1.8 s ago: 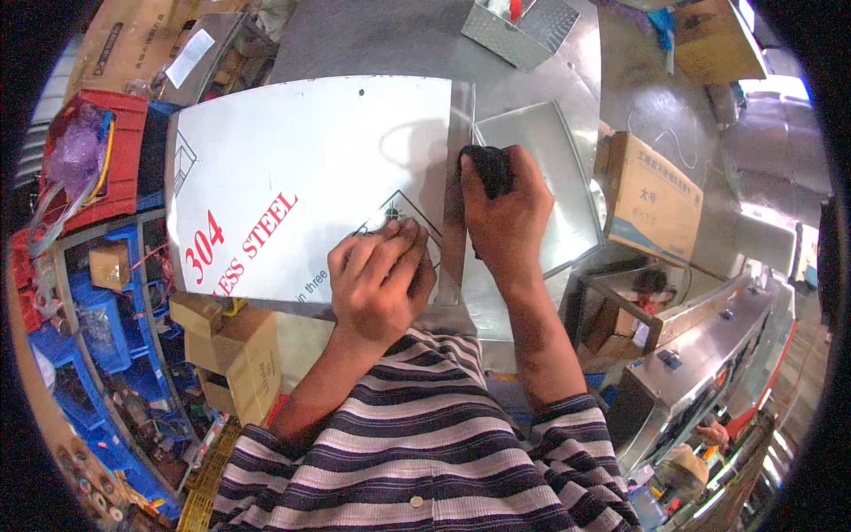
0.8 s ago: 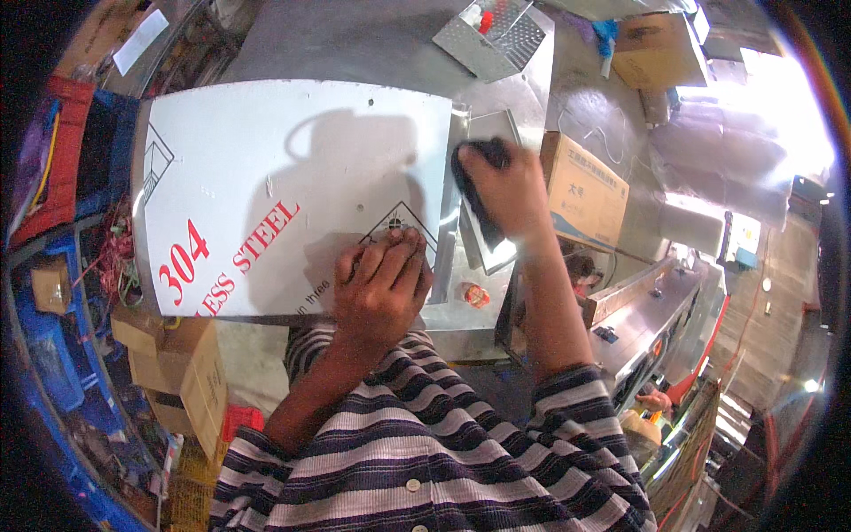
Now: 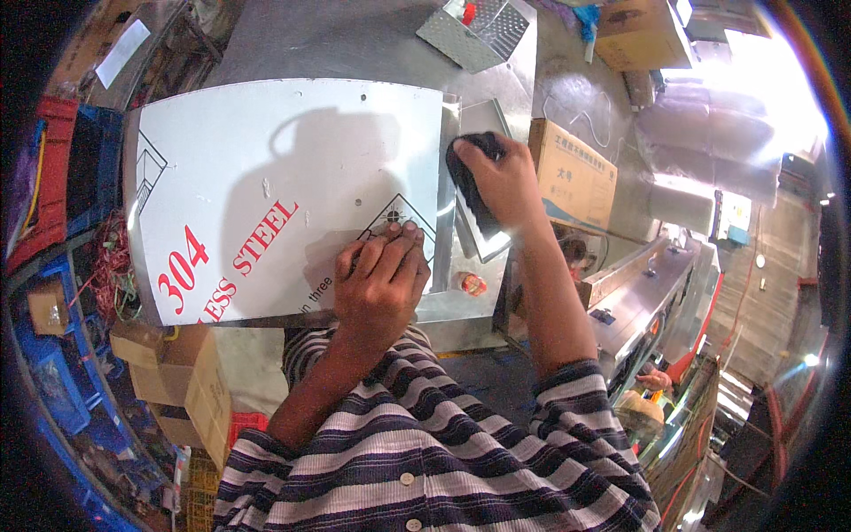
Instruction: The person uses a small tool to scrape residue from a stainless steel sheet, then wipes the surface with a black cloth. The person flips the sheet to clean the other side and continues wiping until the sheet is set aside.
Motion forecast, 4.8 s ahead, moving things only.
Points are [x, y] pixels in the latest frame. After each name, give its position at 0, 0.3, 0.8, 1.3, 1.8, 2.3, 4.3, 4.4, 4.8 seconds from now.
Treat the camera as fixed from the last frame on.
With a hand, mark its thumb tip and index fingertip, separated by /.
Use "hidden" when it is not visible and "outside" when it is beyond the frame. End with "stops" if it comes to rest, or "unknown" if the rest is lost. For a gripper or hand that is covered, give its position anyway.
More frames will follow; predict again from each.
stainless steel sheet-metal box with white printed film: [286, 199] [287, 201] [294, 199] [309, 193] [322, 193] [328, 187] [284, 155] [270, 166] [290, 159]
black cloth: [472, 165] [465, 168] [460, 123] [420, 142] [380, 253] [410, 84] [408, 283] [419, 292] [419, 292]
left hand: [416, 260]/[417, 245] [415, 260]/[415, 240] [410, 257]/[410, 232] [389, 240]/[394, 226] [368, 239]/[378, 223] [364, 229]/[374, 215] [157, 221]/[155, 194] [159, 216]/[156, 190] [141, 183]/[140, 158]
right hand: [460, 142]/[465, 156] [461, 142]/[465, 152] [460, 111]/[465, 117] [434, 151]/[439, 149] [416, 254]/[421, 247] [436, 105]/[436, 107] [441, 288]/[455, 272] [455, 278]/[461, 264] [461, 233]/[435, 221]

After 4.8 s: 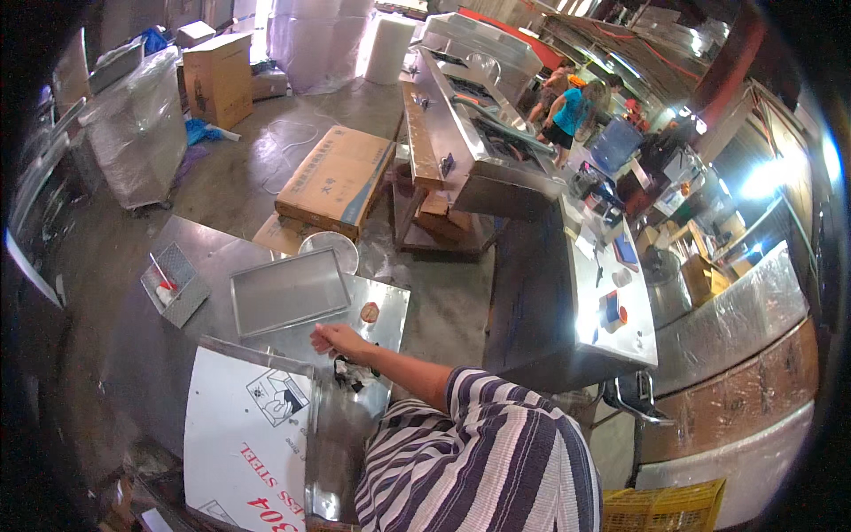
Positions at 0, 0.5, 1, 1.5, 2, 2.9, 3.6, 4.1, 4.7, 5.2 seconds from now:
stainless steel sheet-metal box with white printed film: [250, 432] [251, 445] [253, 438] [259, 437] [298, 444] [320, 450] [296, 440] [328, 419] stops
left hand: [240, 526]/[228, 524] outside/[205, 531] [180, 490]/[187, 491] [187, 495]/[193, 507] [244, 528]/outside outside [271, 522]/[234, 527] [302, 526]/[256, 522] [293, 522]/[253, 520] [288, 524]/[249, 523]
right hand: [316, 323]/[311, 338] [322, 329]/[312, 345] [311, 432]/[322, 421] [306, 473]/[304, 470] [346, 473]/[338, 448] [371, 469]/[368, 468] [346, 468]/[335, 459] [330, 464]/[319, 453] stops

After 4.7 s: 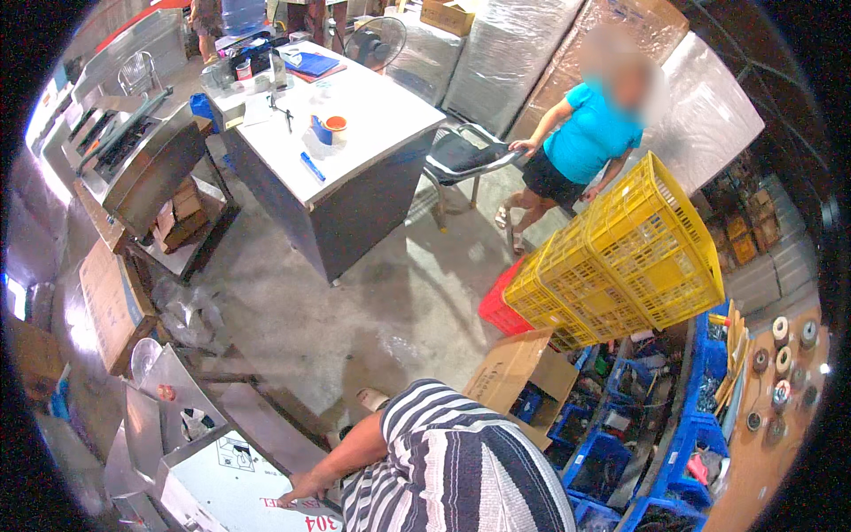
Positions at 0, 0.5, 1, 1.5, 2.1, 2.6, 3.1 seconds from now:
stainless steel sheet-metal box with white printed film: [235, 485] [233, 487] [232, 501] [231, 505] [240, 519] stops
right hand: [278, 505]/[279, 497] [279, 508]/[282, 496] [274, 518]/[277, 506] [276, 522]/[274, 507] [286, 525]/[247, 503] [293, 527]/[248, 506] [282, 501]/[247, 472]

